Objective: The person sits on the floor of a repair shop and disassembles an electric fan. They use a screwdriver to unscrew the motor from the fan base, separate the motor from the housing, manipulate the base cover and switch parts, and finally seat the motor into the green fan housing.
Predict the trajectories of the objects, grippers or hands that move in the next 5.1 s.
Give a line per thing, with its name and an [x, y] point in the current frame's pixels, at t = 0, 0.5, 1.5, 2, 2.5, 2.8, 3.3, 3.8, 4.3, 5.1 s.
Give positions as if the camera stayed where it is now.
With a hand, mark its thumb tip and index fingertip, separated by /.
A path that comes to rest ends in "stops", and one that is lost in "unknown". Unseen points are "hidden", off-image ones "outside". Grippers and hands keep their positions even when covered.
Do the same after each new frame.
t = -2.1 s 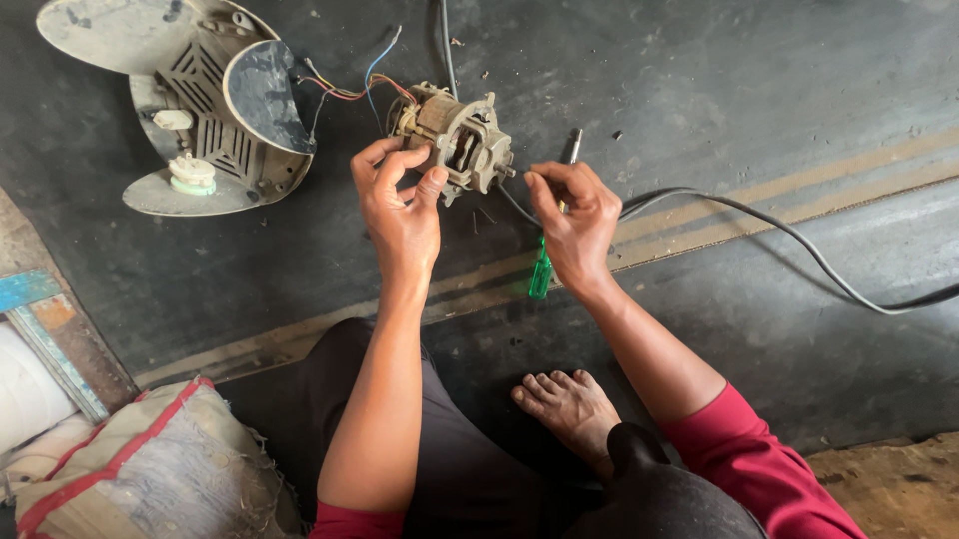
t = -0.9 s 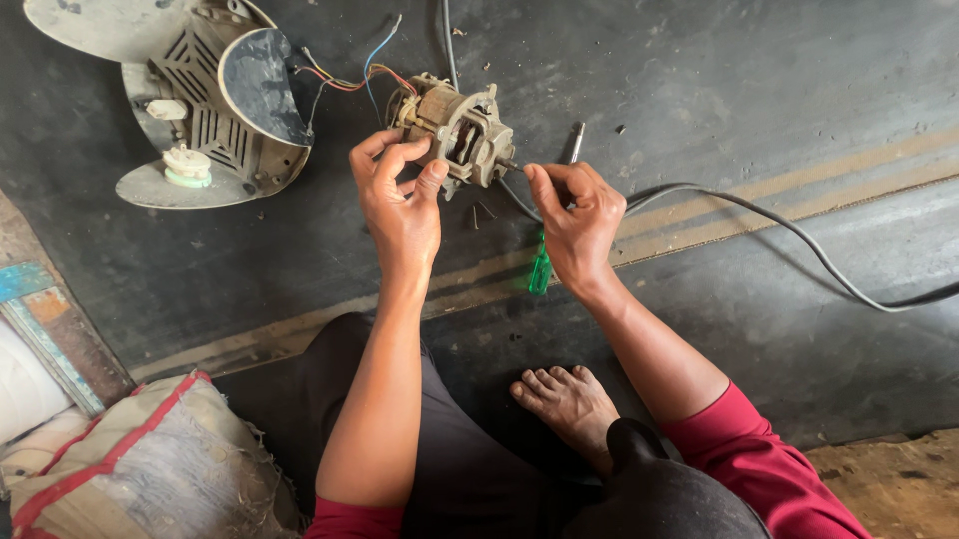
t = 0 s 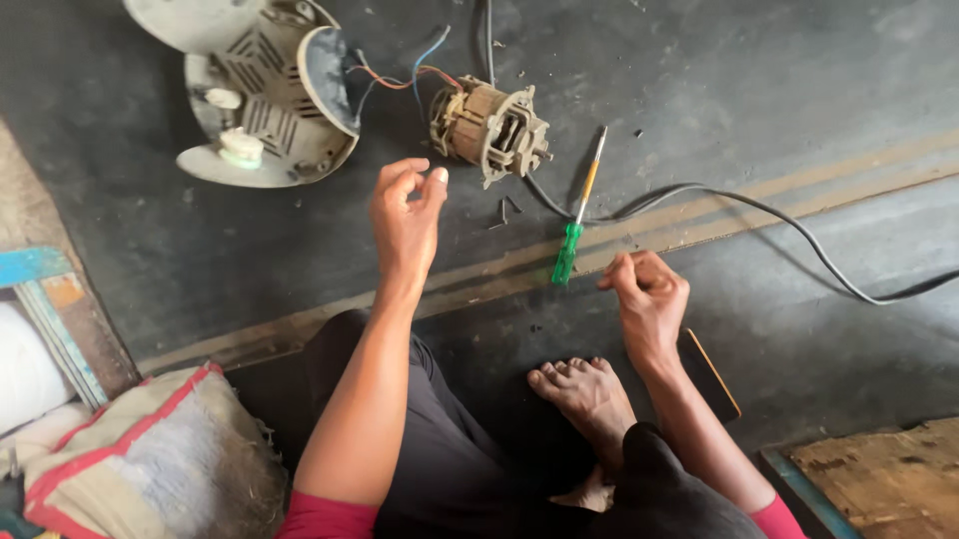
vented plastic base cover with switch knob: [262, 90] [262, 90] [262, 90] [262, 90] [267, 88] [304, 16] [673, 151] [712, 173] [652, 171] [655, 139]
left hand: [446, 167]/[432, 168] [599, 359]/[628, 312] [579, 456]/[588, 432] [293, 174]/[277, 174] [206, 136]/[193, 123] [224, 138]/[224, 123] [526, 160]/[541, 186] [561, 178]/[597, 235] [557, 183]/[548, 225] [571, 187]/[574, 193]
right hand: [618, 253]/[607, 278] [769, 365]/[727, 299] [528, 394]/[514, 352] [646, 316]/[722, 288] [652, 313]/[713, 306] [657, 313]/[718, 308] [678, 235]/[777, 111] [737, 207]/[765, 148] [689, 203]/[720, 193] [669, 205]/[702, 169]

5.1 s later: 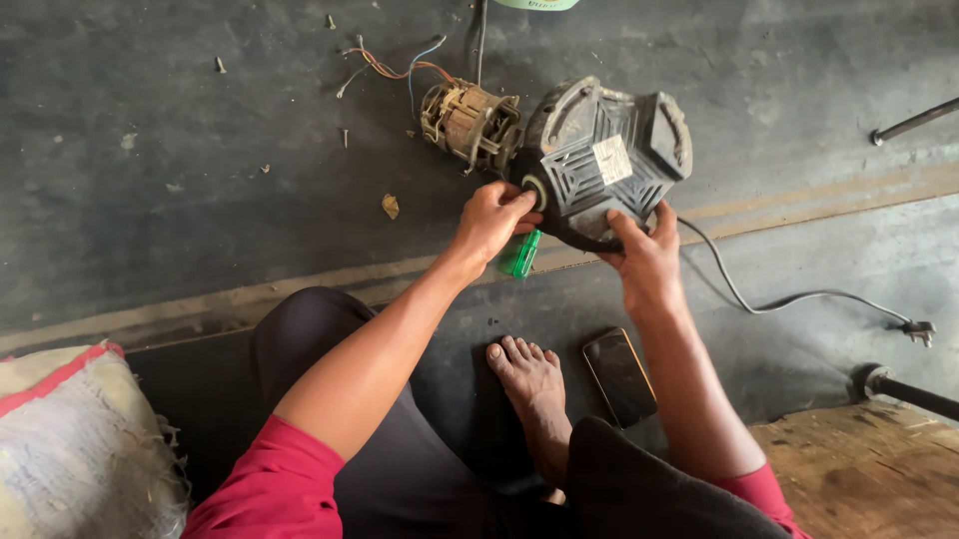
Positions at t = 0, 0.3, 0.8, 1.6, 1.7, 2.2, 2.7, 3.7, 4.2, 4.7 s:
electric motor with loose wires: [470, 124] [470, 124] [470, 124] [462, 117] [462, 114] [456, 137] [248, 84] [221, 147] stops
vented plastic base cover with switch knob: [602, 162] [601, 141] [610, 127] [587, 153] [585, 154] [588, 160] [575, 141] [526, 114] [542, 109] [544, 116]
left hand: [539, 186]/[537, 196] [537, 183]/[545, 190] [525, 163]/[520, 160] [491, 141]/[467, 130] [494, 137]/[470, 132] [468, 117]/[455, 130] [201, 69]/[223, 113] [268, 89]/[281, 95] [483, 151]/[456, 168] [467, 128]/[460, 171]
right hand: [616, 212]/[638, 190] [626, 188]/[649, 161] [647, 174]/[647, 158] [622, 198]/[614, 174] [621, 202]/[614, 175] [607, 215]/[601, 184] [587, 197]/[591, 179] [557, 175]/[553, 155] [580, 168]/[566, 154] [565, 186]/[549, 175]

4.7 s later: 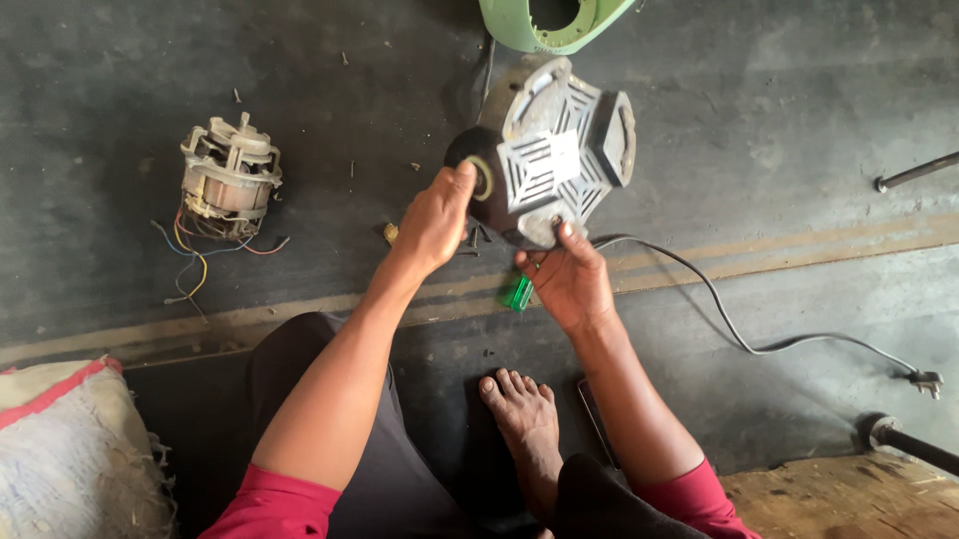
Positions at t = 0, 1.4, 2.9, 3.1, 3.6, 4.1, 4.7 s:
vented plastic base cover with switch knob: [547, 154] [562, 189] [590, 276] [574, 246] [578, 261] [596, 267] [584, 263]
left hand: [470, 164]/[462, 204] [495, 194]/[478, 207] [505, 193]/[505, 202] [498, 185]/[495, 187] [495, 189]/[486, 205] [504, 241]/[521, 209] [499, 202]/[491, 205]
right hand: [566, 224]/[550, 211] [561, 263]/[542, 249] [647, 238]/[616, 230] [677, 268]/[631, 234] [628, 290]/[653, 224] [649, 293]/[638, 272] [631, 294]/[636, 259]

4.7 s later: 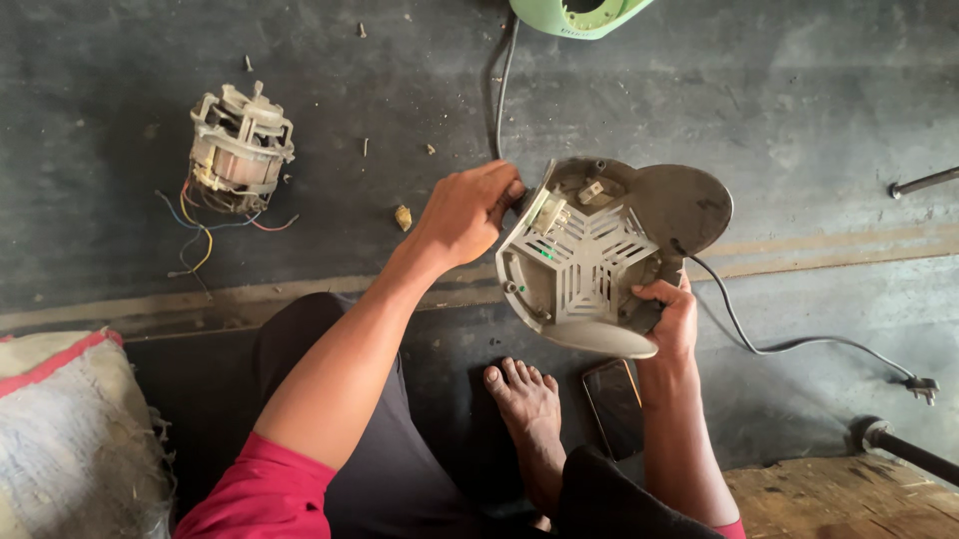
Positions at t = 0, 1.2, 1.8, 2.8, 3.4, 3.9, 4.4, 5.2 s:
vented plastic base cover with switch knob: [599, 255] [608, 241] [623, 245] [606, 236] [575, 183] [572, 199] [571, 173] [544, 196]
green-handled screwdriver: [540, 274] [540, 274] [540, 274] [540, 274] [540, 274] [552, 261] [544, 283] [657, 253]
left hand: [518, 188]/[510, 191] [552, 221]/[529, 178] [562, 211]/[538, 182] [531, 215]/[537, 188] [503, 187]/[483, 115] [518, 215]/[518, 155] [551, 248]/[573, 220] [468, 190]/[481, 159]
right hand: [642, 288]/[650, 253] [633, 289]/[655, 252] [650, 298]/[678, 258] [630, 294]/[613, 266] [514, 316]/[533, 267] [546, 295]/[556, 275] [547, 290]/[556, 270] [647, 281]/[671, 263]

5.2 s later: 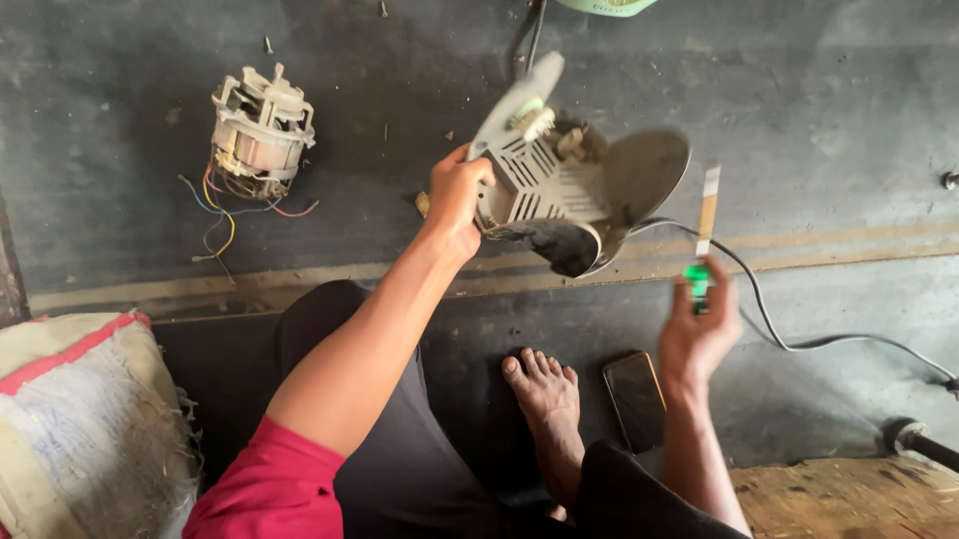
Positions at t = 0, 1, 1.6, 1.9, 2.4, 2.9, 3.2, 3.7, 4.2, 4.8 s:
vented plastic base cover with switch knob: [569, 183] [577, 202] [575, 199] [578, 208] stops
green-handled screwdriver: [703, 247] [574, 232] [563, 238] [567, 247] [696, 214] [580, 240] [578, 237] [572, 243] [626, 229] [580, 241]
left hand: [491, 176]/[505, 143] [511, 178]/[526, 164] [498, 181]/[519, 176] [503, 185]/[523, 177] [506, 192]/[524, 183] [514, 188]/[526, 173] [515, 188]/[527, 171] [509, 191]/[523, 179] [512, 195]/[529, 191] [512, 201]/[525, 184]
right hand: [675, 273]/[702, 255] [594, 284]/[590, 242] [581, 285]/[582, 255] [587, 307]/[596, 265] [666, 266]/[689, 238] [605, 276]/[599, 259] [602, 271]/[597, 254] [594, 280]/[572, 267] [636, 261]/[627, 245] [603, 269]/[591, 253]

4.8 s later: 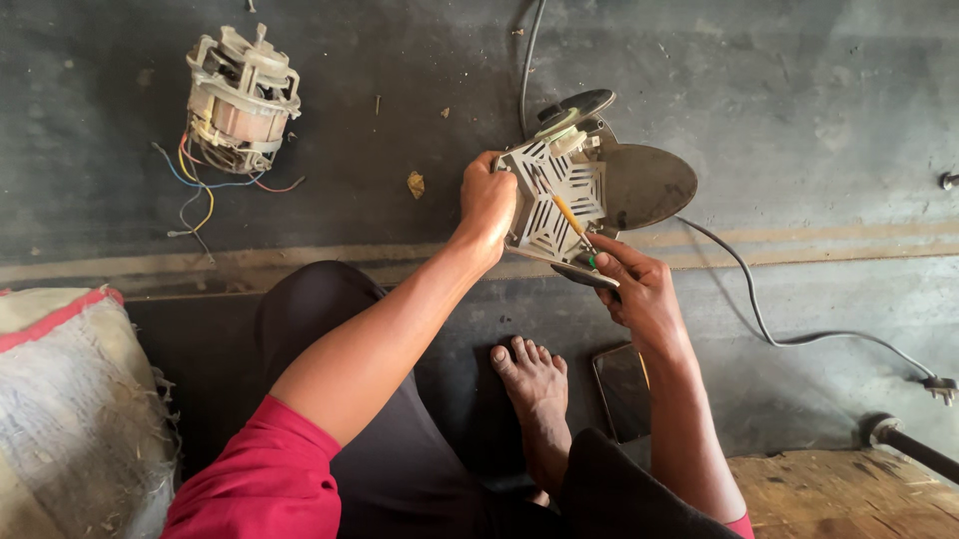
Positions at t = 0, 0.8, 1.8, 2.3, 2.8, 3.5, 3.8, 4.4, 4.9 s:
vented plastic base cover with switch knob: [581, 192] [581, 191] [578, 176] [579, 178] [614, 174] [608, 182] [610, 184] [609, 208] [607, 202]
green-handled screwdriver: [575, 226] [572, 228] [582, 219] [620, 202] [605, 247] [607, 256] [620, 283] [613, 268] [607, 248]
left hand: [507, 182]/[521, 164] [504, 178]/[521, 158] [500, 171]/[511, 151] [505, 180]/[514, 156] [548, 165]/[548, 171] [533, 170]/[551, 189] [527, 162]/[547, 184] [548, 152]/[548, 192] [533, 140]/[542, 181]
right hand: [598, 256]/[586, 239] [591, 256]/[574, 247] [597, 252]/[593, 231] [634, 237]/[650, 208] [622, 280]/[628, 299] [617, 284]/[614, 297] [618, 355]/[652, 370] [618, 328]/[657, 353] [627, 287]/[654, 312]

